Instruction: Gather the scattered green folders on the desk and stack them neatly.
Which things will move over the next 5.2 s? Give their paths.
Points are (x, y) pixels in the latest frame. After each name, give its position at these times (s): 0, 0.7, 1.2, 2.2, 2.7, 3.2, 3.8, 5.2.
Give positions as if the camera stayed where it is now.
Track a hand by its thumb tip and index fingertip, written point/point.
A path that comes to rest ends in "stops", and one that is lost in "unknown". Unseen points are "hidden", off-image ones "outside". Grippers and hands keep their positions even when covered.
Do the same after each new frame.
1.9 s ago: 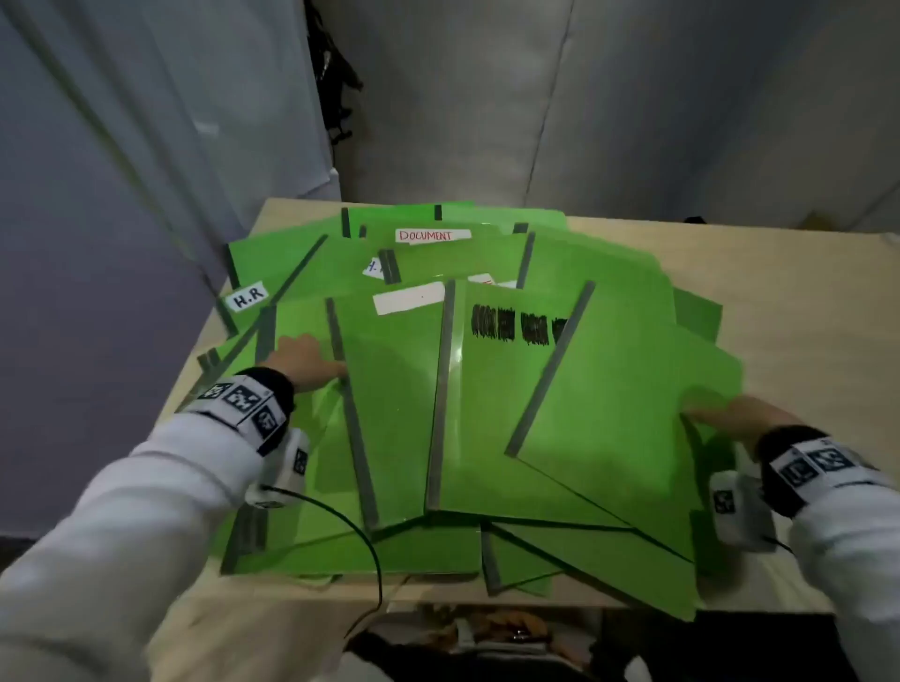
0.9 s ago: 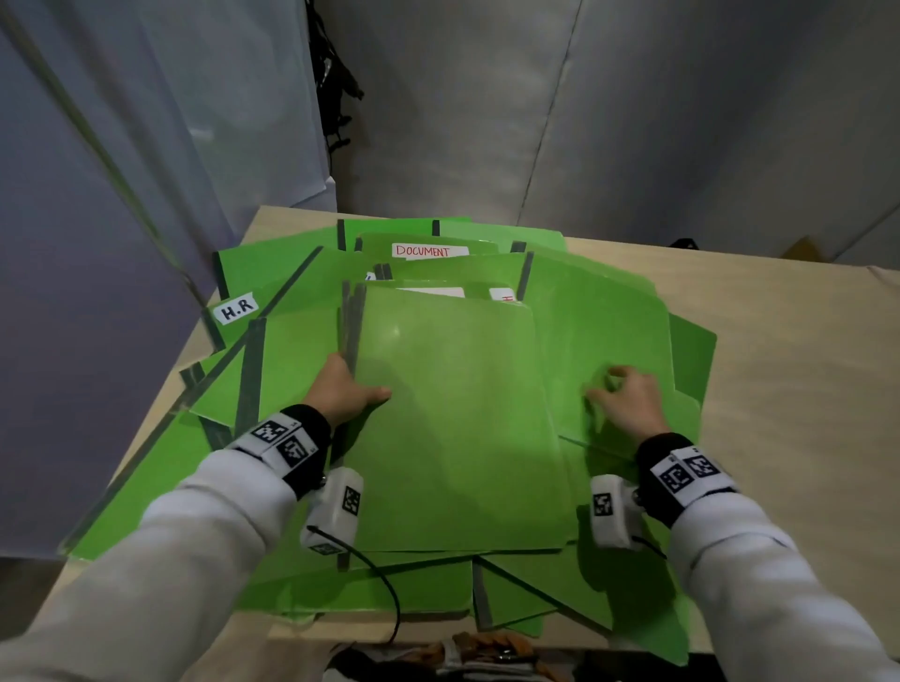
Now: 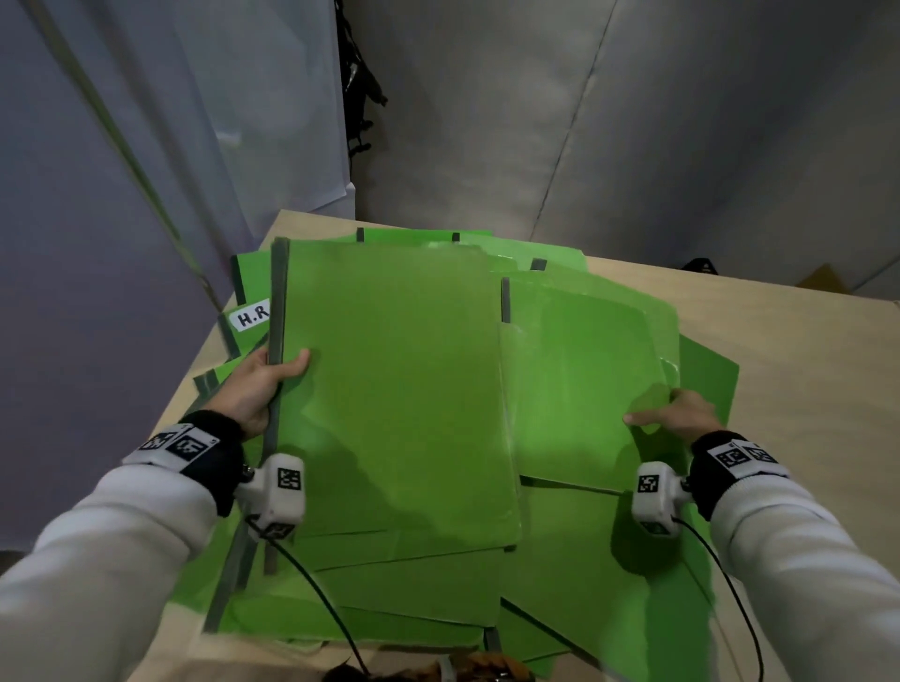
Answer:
stack of green folders: (391, 397) (421, 405) (409, 414) (464, 436) (449, 434) (434, 453) (411, 445) (467, 393)
green folder labelled H.R: (250, 323) (250, 323) (250, 323) (250, 323) (250, 323) (250, 323) (250, 323) (317, 329)
left hand: (309, 360)/(312, 349) (358, 366)/(332, 347) (316, 391)/(314, 350) (369, 376)/(350, 358) (311, 384)/(300, 350) (308, 414)/(321, 410) (361, 420)/(326, 426) (299, 367)/(298, 356)
right hand: (615, 428)/(667, 409) (523, 402)/(526, 393) (610, 462)/(697, 464) (574, 404)/(610, 424) (542, 402)/(606, 409) (511, 436)/(558, 437) (481, 447)/(540, 424) (527, 379)/(563, 368)

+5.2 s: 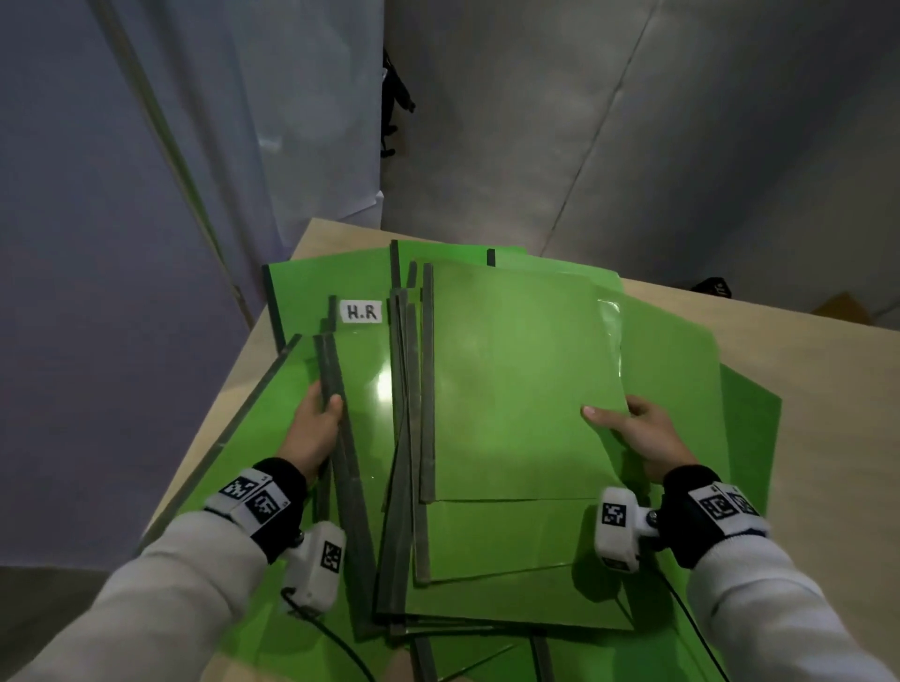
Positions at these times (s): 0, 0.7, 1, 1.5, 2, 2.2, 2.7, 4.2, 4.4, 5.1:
stack of green folders: (513, 422) (463, 447) (464, 438) (449, 434) (479, 438) (469, 445) (464, 464) (468, 462) (469, 465) (488, 469)
green folder with grey spine: (260, 443) (260, 443) (260, 443) (260, 443) (260, 443) (260, 443) (260, 443) (277, 499) (297, 497) hidden
green folder labelled H.R: (366, 352) (336, 349) (323, 335) (316, 331) hidden hidden hidden hidden hidden hidden
light green folder: (672, 373) (672, 373) (656, 399) (594, 391) hidden hidden hidden hidden hidden hidden
left hand: (340, 388)/(335, 374) (409, 437)/(365, 401) (402, 447)/(370, 414) (379, 429)/(363, 417) (419, 414)/(377, 377) (422, 421)/(374, 400) (407, 464)/(343, 403) (308, 424)/(234, 398) (340, 410)/(314, 411) (442, 420)/(370, 370)
right hand: (579, 411)/(609, 398) (531, 431)/(567, 413) (596, 433)/(611, 401) (596, 463)/(579, 444) (587, 427)/(602, 427) (565, 436)/(586, 435) (611, 467)/(675, 458) (549, 431)/(595, 451) (557, 439)/(601, 448) (564, 434)/(604, 423)

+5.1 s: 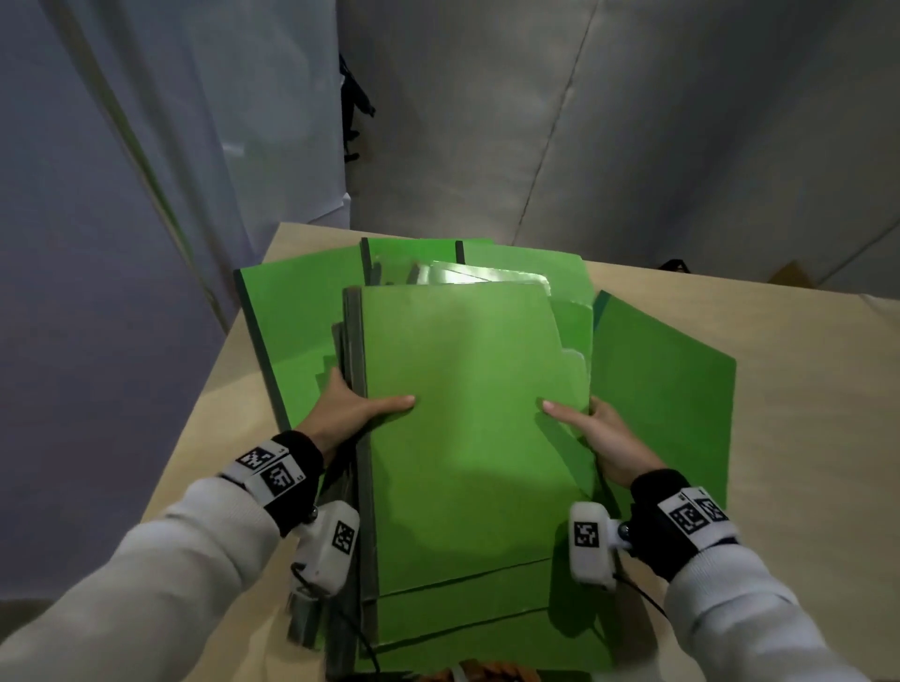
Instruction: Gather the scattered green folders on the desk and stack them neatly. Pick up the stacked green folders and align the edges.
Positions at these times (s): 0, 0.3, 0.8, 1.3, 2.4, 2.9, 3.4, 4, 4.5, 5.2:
stack of green folders: (471, 443) (473, 445) (490, 317) (526, 263) (533, 309) (522, 318) (501, 306) (467, 404) (417, 374) (430, 366)
dark green folder: (664, 408) (664, 408) (664, 408) (664, 408) (664, 408) (664, 408) (664, 408) (667, 418) (552, 358) (542, 382)
green folder with dark spine: (298, 330) (298, 330) (298, 330) (298, 330) (298, 330) (298, 330) (298, 330) (298, 330) (290, 273) (321, 193)
pale green folder: (555, 271) (555, 271) (555, 271) (555, 271) (555, 271) (555, 271) (555, 271) (555, 271) (559, 217) (478, 202)
bright green folder: (412, 252) (412, 252) (483, 39) outside (572, 95) (567, 96) (527, 86) (441, 242) (385, 233) (396, 243)
left hand: (423, 396)/(350, 362) (414, 399)/(345, 362) (403, 293)/(326, 240) (451, 274)/(339, 191) (385, 123)/(372, 162) (366, 250)/(396, 215) (451, 345)/(384, 289) (412, 393)/(392, 388) (361, 356)/(331, 356) (374, 343)/(344, 341)
right hand: (538, 402)/(577, 393) (542, 415)/(580, 392) (584, 322)/(612, 265) (619, 323)/(652, 242) (786, 141)/(796, 99) (631, 267)/(651, 255) (549, 332)/(575, 309) (620, 419)/(662, 399) (544, 365)/(579, 345) (539, 359)/(563, 356)

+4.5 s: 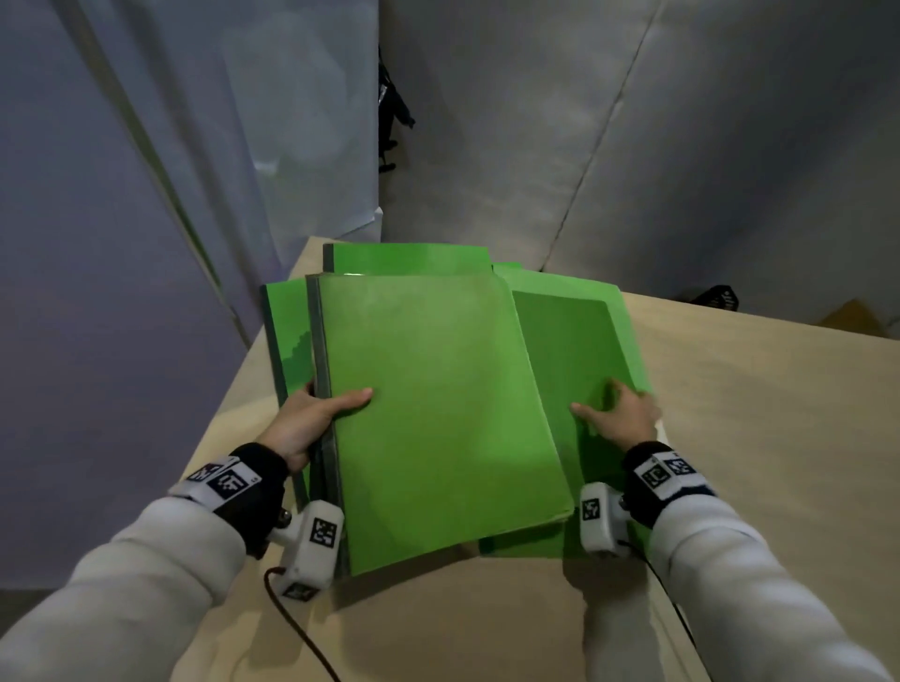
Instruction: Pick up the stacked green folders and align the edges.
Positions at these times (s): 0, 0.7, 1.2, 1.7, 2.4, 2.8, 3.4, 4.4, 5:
stack of green folders: (433, 411) (447, 401) (480, 424) (482, 458) (487, 460) (517, 397) (588, 283) (584, 371) (571, 353)
dark green folder: (579, 401) (564, 423) (504, 604) outside outside outside hidden hidden hidden
green folder with dark spine: (291, 337) (327, 254) hidden hidden hidden hidden hidden hidden hidden
pale green folder: (598, 291) (522, 279) hidden hidden hidden hidden hidden hidden hidden
left hand: (375, 392)/(347, 383) (389, 380)/(361, 368) (431, 391)/(375, 372) (419, 417)/(384, 423) (435, 440)/(380, 405) (454, 403)/(383, 325) (474, 315)/(424, 228) (495, 186)/(430, 134) (427, 195)/(485, 177)
right hand: (570, 408)/(610, 387) (565, 400)/(592, 398) (547, 424)/(565, 419) (530, 465)/(586, 460) (526, 471)/(588, 456) (577, 435)/(603, 395) (634, 388)/(686, 323) (823, 259)/(874, 200) (771, 270)/(787, 246)

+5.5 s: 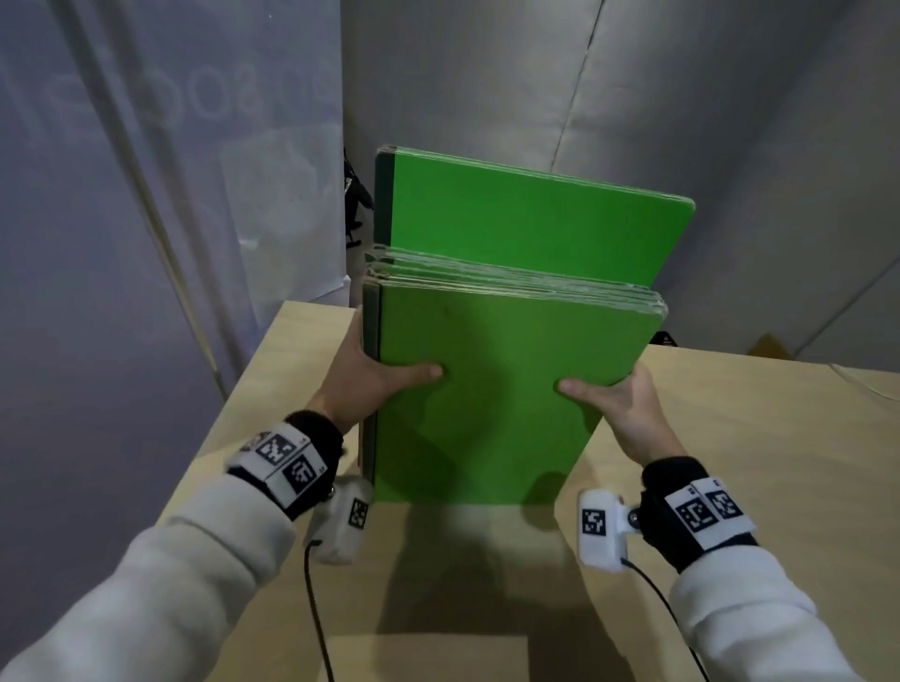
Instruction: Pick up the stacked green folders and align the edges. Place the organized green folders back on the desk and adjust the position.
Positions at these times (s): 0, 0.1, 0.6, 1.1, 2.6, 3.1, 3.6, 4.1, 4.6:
stack of green folders: (499, 368) (499, 366) (509, 362) (508, 366) (512, 365) (499, 378) (563, 433) (731, 483) (796, 448)
left hand: (439, 372)/(403, 310) (436, 366)/(399, 313) (443, 363)/(409, 313) (454, 398)/(406, 341) (443, 408)/(417, 361) (452, 391)/(395, 378) (514, 429)/(491, 457) (676, 479)/(643, 504) (753, 449)/(745, 464)
right hand: (558, 383)/(576, 342) (554, 388)/(574, 347) (562, 389)/(588, 348) (557, 410)/(576, 363) (547, 428)/(577, 385) (537, 433)/(557, 404) (607, 458)/(613, 445) (806, 500)/(769, 500) (839, 459)/(848, 467)

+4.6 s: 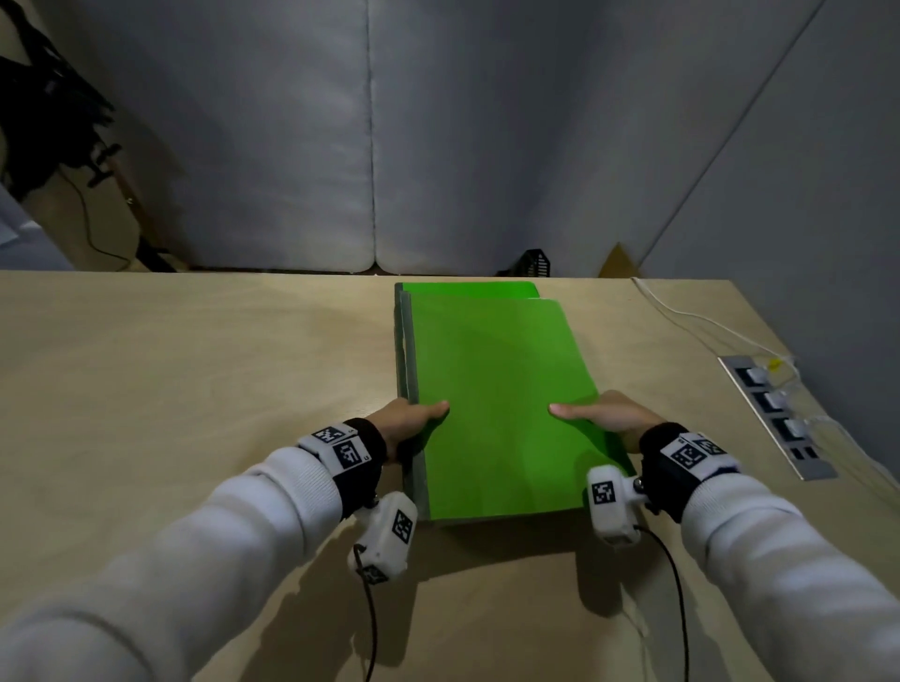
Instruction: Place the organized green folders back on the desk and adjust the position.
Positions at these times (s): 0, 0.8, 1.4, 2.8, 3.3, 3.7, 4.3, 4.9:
stack of green folders: (502, 398) (517, 385) (519, 385) (521, 398) stops
left hand: (450, 406)/(423, 430) (469, 392)/(427, 419) (471, 379)/(434, 415) (476, 518)/(419, 425) (504, 503)/(431, 423) (510, 482)/(444, 425) (488, 481)/(458, 429) (451, 441)/(460, 472)
right hand: (539, 408)/(581, 405) (555, 398)/(573, 391) (573, 415)/(581, 406) (612, 519)/(608, 448) (620, 518)/(603, 446) (613, 489)/(600, 456) (626, 488)/(612, 452) (640, 460)/(630, 451)

